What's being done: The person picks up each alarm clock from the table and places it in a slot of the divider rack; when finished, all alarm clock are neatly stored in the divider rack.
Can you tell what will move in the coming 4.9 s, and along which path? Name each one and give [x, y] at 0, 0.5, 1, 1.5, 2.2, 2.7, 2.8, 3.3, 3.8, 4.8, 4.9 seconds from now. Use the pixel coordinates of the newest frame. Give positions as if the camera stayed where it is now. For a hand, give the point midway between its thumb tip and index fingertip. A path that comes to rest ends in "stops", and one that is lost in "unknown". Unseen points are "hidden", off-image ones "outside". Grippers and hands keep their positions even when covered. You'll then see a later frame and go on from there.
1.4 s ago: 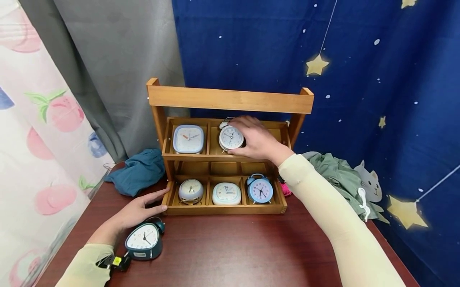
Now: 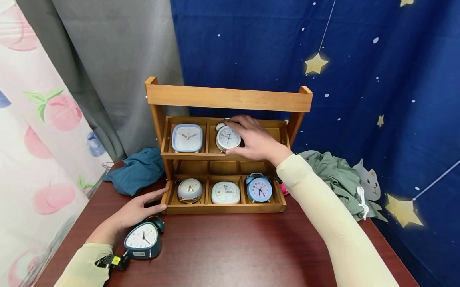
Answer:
dark teal triangular alarm clock: [143, 239] [143, 239] [143, 239] [143, 239] [143, 239] [158, 243] [160, 243] [161, 244] [175, 244] [251, 179] [256, 171]
right hand: [221, 138] [223, 139] [202, 189] [168, 237] [150, 255] [165, 257] [167, 256] [154, 247] [168, 246] [247, 180] [252, 171]

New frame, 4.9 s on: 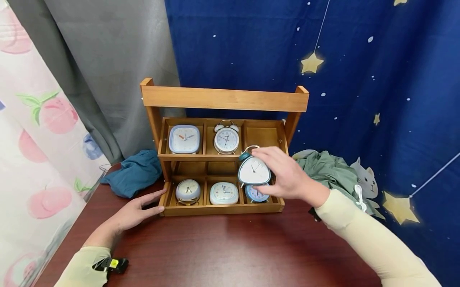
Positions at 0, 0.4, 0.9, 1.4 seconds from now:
dark teal triangular alarm clock: [254, 171] [266, 145] [264, 137] [261, 137]
right hand: [249, 171] [262, 146] [260, 137] [257, 138]

